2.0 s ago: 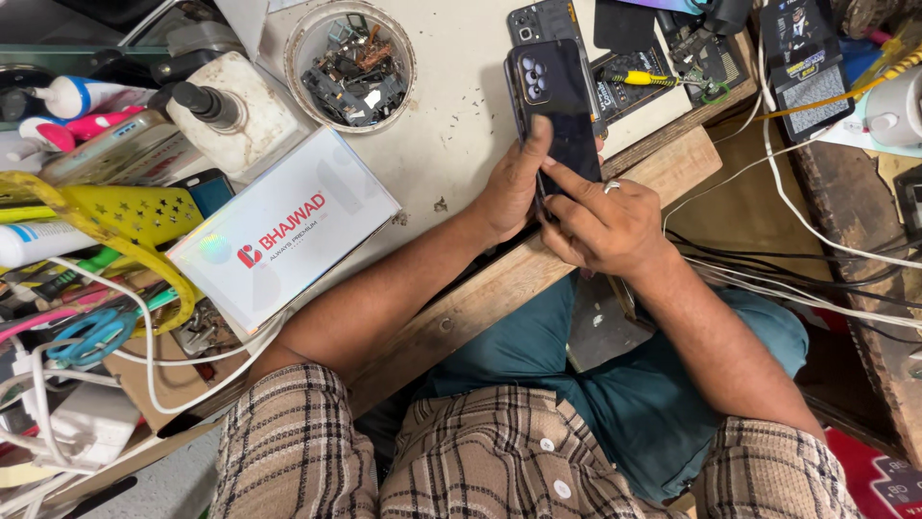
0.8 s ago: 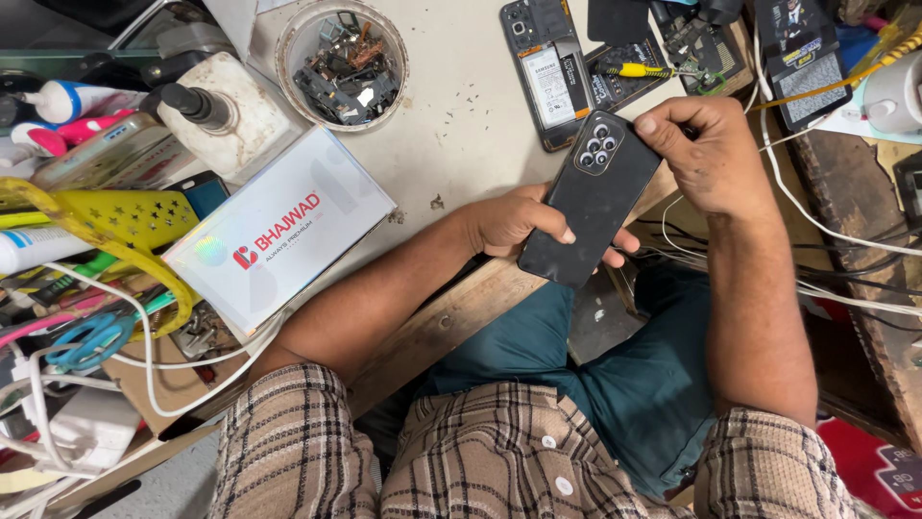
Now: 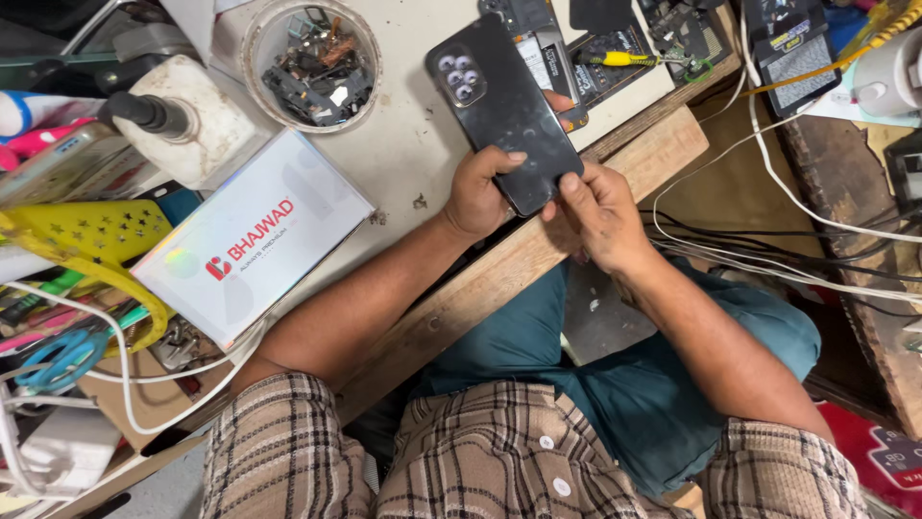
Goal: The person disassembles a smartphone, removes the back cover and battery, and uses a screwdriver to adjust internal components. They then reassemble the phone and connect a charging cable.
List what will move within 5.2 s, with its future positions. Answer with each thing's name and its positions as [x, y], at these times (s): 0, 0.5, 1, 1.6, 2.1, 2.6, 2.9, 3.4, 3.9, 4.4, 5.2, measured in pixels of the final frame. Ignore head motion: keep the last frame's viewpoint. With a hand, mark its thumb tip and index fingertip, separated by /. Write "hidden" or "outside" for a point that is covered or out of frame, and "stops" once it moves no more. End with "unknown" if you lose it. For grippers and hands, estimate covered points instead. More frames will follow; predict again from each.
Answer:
black smartphone with glossy back and quad camera: [503, 115] [552, 109] [573, 99] outside outside outside hidden hidden hidden hidden hidden
opened smartphone with exposed battery: [543, 61] [543, 61] [543, 61] [543, 61] [543, 61] [543, 61] [543, 61] [543, 61] [538, 62] [509, 79] [509, 119]
left hand: [513, 155]/[556, 104] [514, 109]/[541, 119] [477, 90]/[534, 110] [601, 246]/[605, 234] [592, 265]/[592, 250] [591, 270]/[586, 254] [587, 265]/[585, 252] [584, 263]/[583, 248] [586, 236]/[580, 218] [507, 109]/[491, 79] [512, 138]/[518, 104]
right hand: [570, 177]/[555, 204] [627, 136]/[610, 147] [621, 149]/[613, 159] outside unknown

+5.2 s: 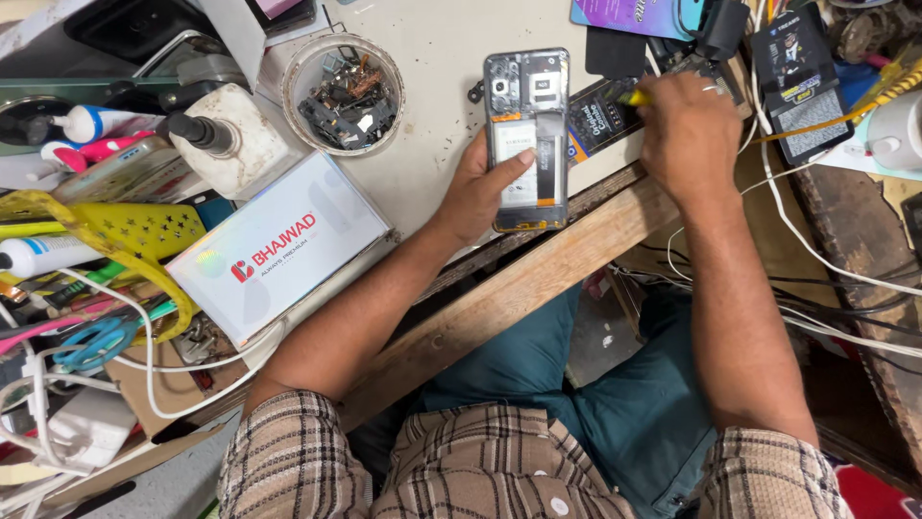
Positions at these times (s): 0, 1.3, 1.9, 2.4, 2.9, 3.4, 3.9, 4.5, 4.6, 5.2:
opened smartphone with exposed battery: [527, 140] [544, 157] [551, 161] [543, 159] stops
yellow and black screwdriver: [637, 98] [703, 92] [703, 73] [641, 103] [640, 102] [641, 102] [627, 113] [625, 110] [618, 111] [661, 98]
black phone screen with Original Combo label: [608, 112] [633, 96] [616, 95] stops
left hand: [529, 158]/[536, 128] [551, 175]/[550, 149] [555, 181]/[555, 150] stops
right hand: [652, 108]/[648, 91] [671, 104]/[715, 85] [674, 89]/[710, 63] [613, 113]/[707, 80] [613, 112]/[698, 83] [615, 111]/[701, 82] [608, 119]/[673, 94] [611, 116]/[675, 88] [603, 126]/[664, 87] [637, 103]/[718, 74]

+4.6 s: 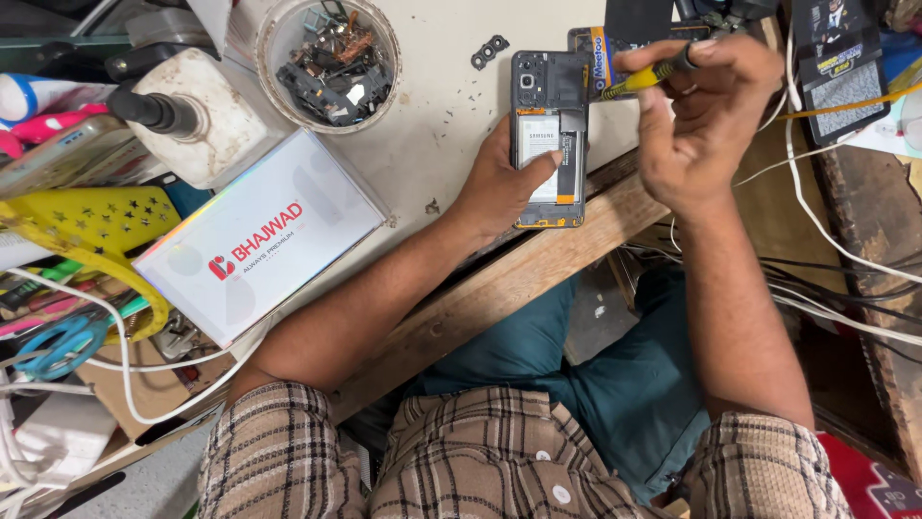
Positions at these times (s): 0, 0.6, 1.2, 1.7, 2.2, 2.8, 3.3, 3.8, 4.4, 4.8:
opened smartphone with exposed battery: [550, 138] [556, 139] [554, 138] [556, 142] [604, 212] [593, 177] [596, 180] [596, 181] [594, 181] [588, 187]
yellow and black screwdriver: [643, 79] [693, 66] [616, 106] [612, 105] [555, 92] [684, 21] [772, 67] [725, 80] [717, 81] [674, 85]
left hand: [558, 156]/[559, 125] [560, 158]/[559, 125] [560, 161]/[556, 123] [562, 169]/[559, 125] [569, 242]/[602, 197] [585, 182]/[602, 159] [594, 186]/[604, 147] [596, 187]/[607, 150] [595, 187]/[605, 147] [592, 186]/[602, 154]
right hand: [627, 99]/[705, 54] [667, 72]/[772, 40] [590, 116]/[609, 103] [605, 115]/[615, 105] [550, 104]/[555, 86] [668, 37]/[673, 22] [731, 76]/[889, 50] [689, 84]/[806, 64] [687, 89]/[792, 66] [658, 104]/[732, 63]

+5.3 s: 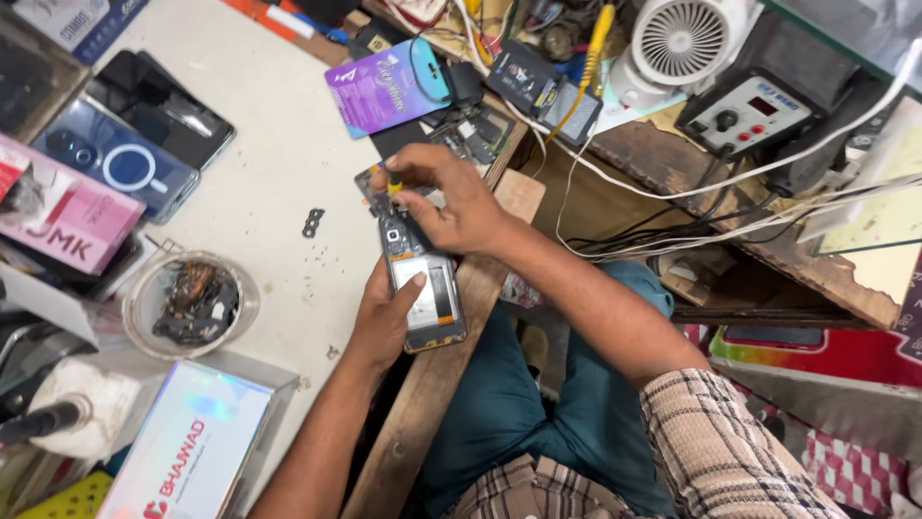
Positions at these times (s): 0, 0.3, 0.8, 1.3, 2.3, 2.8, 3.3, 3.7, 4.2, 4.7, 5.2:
opened smartphone with exposed battery: [421, 278] [422, 277] [422, 280] [416, 281] [416, 283] [419, 285] [418, 284] [414, 284] [416, 283] [403, 274] [392, 270]
yellow and black screwdriver: [393, 186] [395, 192] [397, 182] [407, 172] [396, 184] [379, 205] [382, 197] [375, 195] [396, 177] [409, 197] [410, 205]
left hand: [424, 278]/[423, 247] [425, 276]/[424, 248] [424, 278]/[426, 248] [416, 281]/[414, 253] [419, 285]/[415, 251] [418, 284]/[414, 254] [419, 284]/[415, 253] [416, 283]/[414, 253] [416, 284]/[412, 252] [400, 276]/[395, 245] [385, 274]/[383, 243]
right hand: [395, 199]/[397, 161] [394, 209]/[395, 164] [392, 198]/[400, 152] [406, 183]/[433, 142] [396, 198]/[417, 156] [382, 223]/[398, 182] [384, 209]/[397, 169] [378, 214]/[392, 167] [402, 181]/[420, 147] [408, 199]/[433, 146] [404, 210]/[422, 172]

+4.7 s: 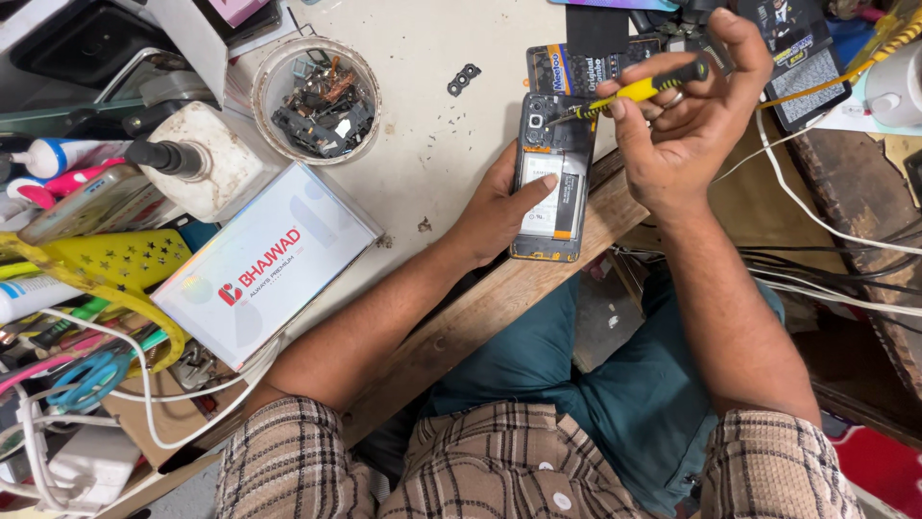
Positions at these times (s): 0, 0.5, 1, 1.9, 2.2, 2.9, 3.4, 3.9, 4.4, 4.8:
opened smartphone with exposed battery: [553, 177] [544, 168] [532, 158] [534, 162] [527, 157] [532, 156] [524, 152] [522, 149] [534, 153] [536, 156]
yellow and black screwdriver: [637, 91] [625, 103] [612, 127] [572, 142] [568, 142] [566, 142] [563, 150] [589, 151] [635, 83] [601, 53]
left hand: [553, 178]/[559, 142] [538, 168]/[548, 133] [524, 152]/[536, 126] [514, 142]/[540, 134] [498, 131]/[533, 129] [502, 130]/[537, 128] [500, 128]/[530, 132] [498, 128]/[524, 121] [537, 158]/[535, 126] [540, 159]/[538, 129]
right hand: [628, 94]/[721, 37] [610, 105]/[672, 67] [594, 127]/[642, 116] [592, 152]/[585, 136] [581, 153]/[576, 136] [586, 157]/[579, 140] [569, 164]/[562, 139] [576, 150]/[575, 130] [636, 96]/[626, 78] [614, 99]/[603, 76]

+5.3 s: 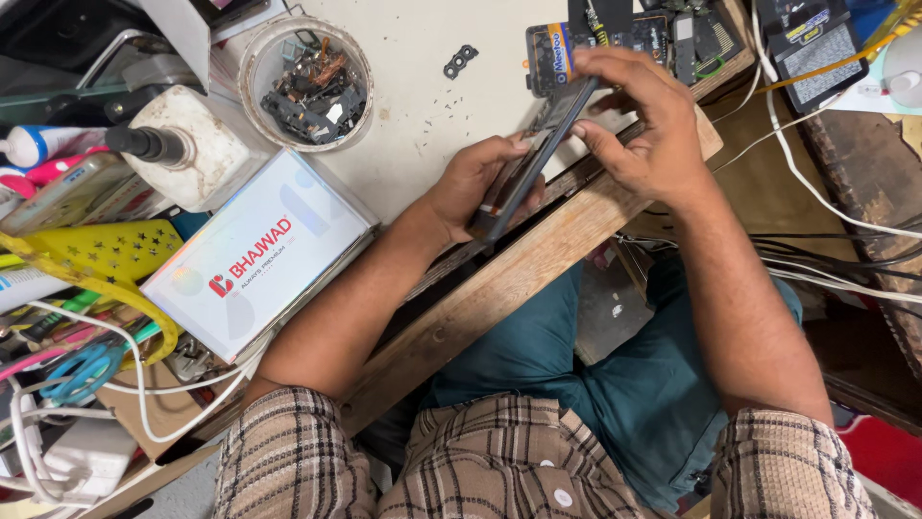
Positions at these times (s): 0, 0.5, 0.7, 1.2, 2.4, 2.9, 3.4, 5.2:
opened smartphone with exposed battery: [536, 159] [544, 146] [558, 102] [470, 126] [564, 306] [192, 268] outside [487, 154]
left hand: [522, 141]/[554, 147] [475, 96]/[553, 117] [465, 99]/[544, 94] [522, 152]/[495, 72] [595, 359]/[580, 290] [369, 402]/[365, 297] outside [493, 200]/[471, 118]
right hand: [580, 125]/[585, 69] [595, 111]/[612, 85] [630, 83]/[652, 65] [544, 161]/[564, 152] outside outside outside unknown

